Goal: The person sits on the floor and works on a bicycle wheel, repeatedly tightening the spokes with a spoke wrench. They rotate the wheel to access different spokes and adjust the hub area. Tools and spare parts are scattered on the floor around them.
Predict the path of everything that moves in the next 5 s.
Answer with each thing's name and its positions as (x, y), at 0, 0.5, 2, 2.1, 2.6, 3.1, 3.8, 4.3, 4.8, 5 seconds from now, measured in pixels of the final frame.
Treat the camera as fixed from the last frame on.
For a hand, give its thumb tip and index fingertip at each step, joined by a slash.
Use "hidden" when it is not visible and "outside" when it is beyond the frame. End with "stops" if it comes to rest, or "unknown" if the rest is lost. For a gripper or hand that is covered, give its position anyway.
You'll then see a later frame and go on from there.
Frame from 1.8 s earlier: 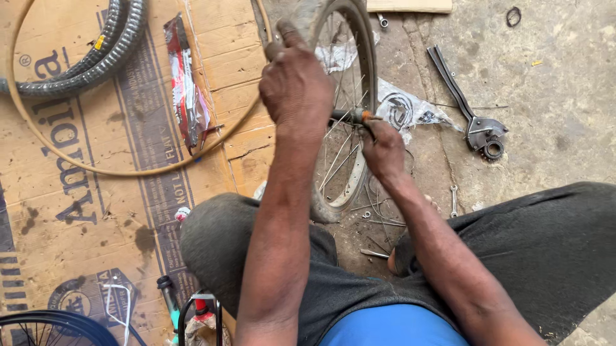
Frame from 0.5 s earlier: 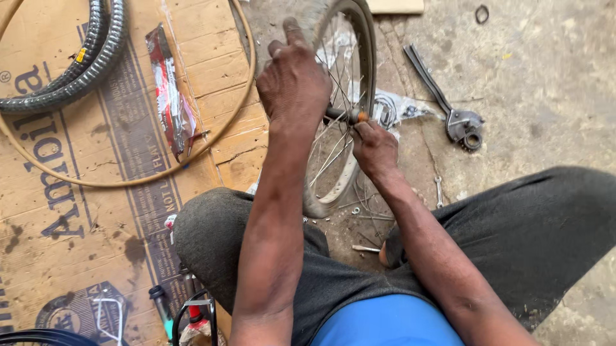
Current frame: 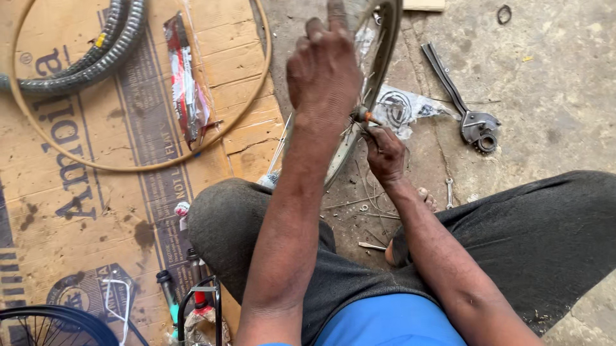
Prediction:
small bicycle wheel with worn grey tyre: (352, 108) (356, 109) (356, 110) (359, 111) (359, 110) (360, 111) (364, 106) (365, 115) (372, 110) (357, 106)
left hand: (332, 52)/(324, 1) (336, 51)/(315, 9) (344, 38)/outside (343, 37)/(329, 2) (342, 43)/outside (337, 45)/(330, 3) (346, 48)/(339, 5) (361, 41)/(366, 6) (370, 45)/(385, 7) (350, 33)/(349, 14)
right hand: (364, 133)/(365, 132) (359, 124)/(353, 128) (376, 152)/(377, 142) (367, 156)/(363, 149) (358, 157)/(362, 158) (364, 163)/(373, 161) (356, 161)/(360, 152) (374, 148)/(363, 146) (390, 128)/(380, 127) (365, 205)/(361, 206)

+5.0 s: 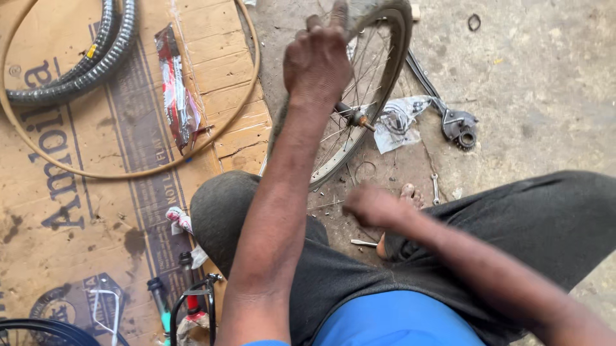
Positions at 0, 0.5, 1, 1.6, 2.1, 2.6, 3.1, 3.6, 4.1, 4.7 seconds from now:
small bicycle wheel with worn grey tyre: (343, 108) (339, 110) (335, 112) (326, 117) (331, 115) (339, 114) (346, 116) stops
left hand: (333, 37)/(331, 19) (315, 45)/(297, 7) (311, 52)/(292, 17) (294, 70)/(272, 36) (295, 73)/(269, 32) (337, 56)/(300, 17) (346, 71)/(306, 22) (335, 80)/(316, 22) (340, 74)/(318, 20) (338, 70)/(316, 22)
right hand: (354, 206)/(350, 207) (345, 147)/(343, 151) (340, 146)/(342, 149) (339, 146)/(341, 145) (346, 143)/(343, 146) (353, 141)/(346, 145) (358, 130)/(347, 130) (363, 137)/(361, 140) (381, 124)/(382, 131) (368, 135)/(376, 135)

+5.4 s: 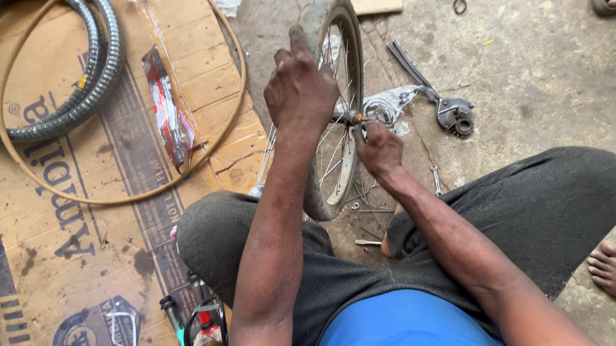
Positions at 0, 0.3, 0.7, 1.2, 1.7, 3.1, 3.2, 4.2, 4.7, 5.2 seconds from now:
small bicycle wheel with worn grey tyre: (337, 115) (337, 116) (336, 117) (334, 117) (306, 116) (279, 89) (279, 87) (319, 93) (310, 100) (310, 109)
left hand: (321, 70)/(288, 28) (322, 69)/(289, 27) (319, 65)/(288, 24) (314, 72)/(284, 29) (270, 84)/(232, 44) (242, 88)/(192, 47) (241, 92)/(194, 52) (266, 94)/(232, 49) (253, 94)/(219, 62) (247, 103)/(229, 86)
right hand: (357, 132)/(364, 132) (354, 133)/(362, 144) (353, 147)/(359, 156) (350, 145)/(358, 155) (355, 162)/(362, 162) (300, 147)/(295, 146) (300, 146)/(294, 145) (325, 153)/(331, 156) (326, 151)/(327, 157) (334, 148)/(339, 155)

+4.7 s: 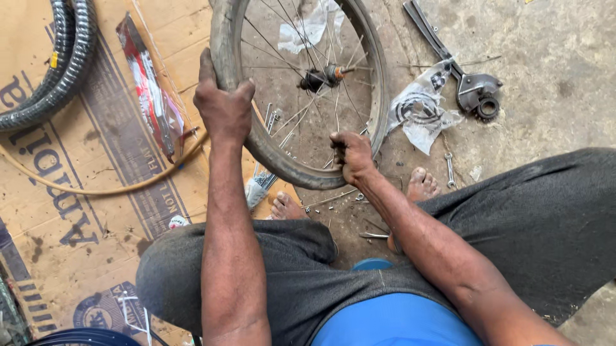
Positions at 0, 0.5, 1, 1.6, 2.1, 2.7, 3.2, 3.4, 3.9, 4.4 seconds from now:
small bicycle wheel with worn grey tyre: (313, 81) (314, 89) (312, 82) (314, 84) (313, 84) (310, 83) (295, 102) (291, 108) (290, 101) (285, 98)
left hand: (245, 82)/(203, 47) (242, 89)/(221, 70) (233, 88)/(219, 73) (235, 89)/(223, 77) (235, 89)/(220, 76) (240, 56)/(216, 31) (252, 162)/(266, 151) (269, 175)/(273, 165) (282, 176)/(252, 165) (280, 176)/(234, 170)
right hand: (334, 135)/(336, 141) (344, 131)/(349, 138) (343, 125)/(340, 133) (342, 122)/(337, 129) (344, 122)/(336, 127) (340, 146)/(336, 148) (307, 147)/(304, 145) (301, 149)/(299, 147) (293, 153)/(290, 148) (288, 151)/(285, 146)

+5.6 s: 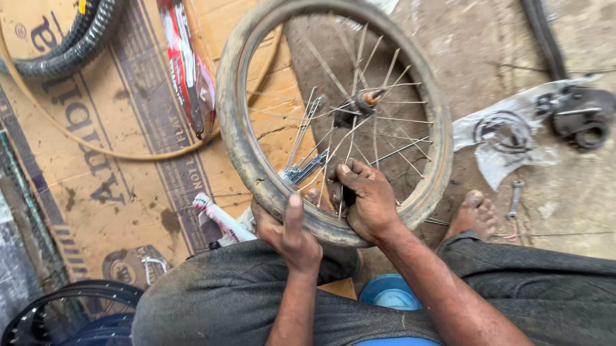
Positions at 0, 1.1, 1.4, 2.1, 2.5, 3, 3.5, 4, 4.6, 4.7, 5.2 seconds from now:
small bicycle wheel with worn grey tyre: (345, 115) (385, 123) (400, 112) (467, 122) (472, 154) (568, 187) (462, 172) (440, 177) (429, 163) (420, 160) (437, 198)
left hand: (296, 200)/(274, 182) (348, 213)/(321, 191) (370, 228)/(344, 201) (405, 249)/(374, 219) (483, 246)/(403, 174) (525, 143)/(578, 102) (489, 148)/(430, 91) (474, 143)/(405, 89) (445, 129)/(375, 69) (430, 129)/(356, 66) (360, 140)/(341, 102)
right hand: (340, 167)/(335, 175) (379, 153)/(375, 135) (366, 152)/(364, 138) (388, 124)/(378, 118) (415, 154)/(397, 157) outside (490, 151)/(480, 147) (496, 157)/(483, 155) (462, 152)/(465, 148) (466, 160)/(473, 159) outside

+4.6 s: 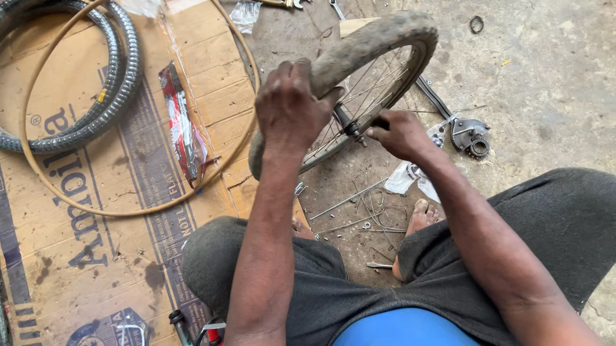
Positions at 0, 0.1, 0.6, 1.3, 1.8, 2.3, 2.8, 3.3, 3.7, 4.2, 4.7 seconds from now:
small bicycle wheel with worn grey tyre: (341, 111) (336, 110) (343, 113) (326, 131) (314, 126) (326, 123) (325, 132) (341, 131) (348, 129) (339, 130) (324, 133)
left hand: (341, 93)/(307, 70) (335, 92)/(299, 70) (301, 72)/(295, 77) (306, 108)/(278, 67) (274, 94)/(240, 64) (287, 87)/(278, 70) (327, 144)/(321, 145) (344, 147)/(339, 149) (343, 132)/(350, 144) (336, 141)/(335, 144) (330, 149)/(317, 142)
right hand: (369, 133)/(373, 134) (372, 136)/(379, 140) (443, 67)/(437, 67) (356, 139)/(358, 144) (427, 153)/(424, 145) (338, 156)/(344, 151) (340, 153)/(340, 155) (350, 149)/(350, 144) (357, 144)/(358, 141) (355, 148)/(355, 143) (341, 145)/(337, 138)

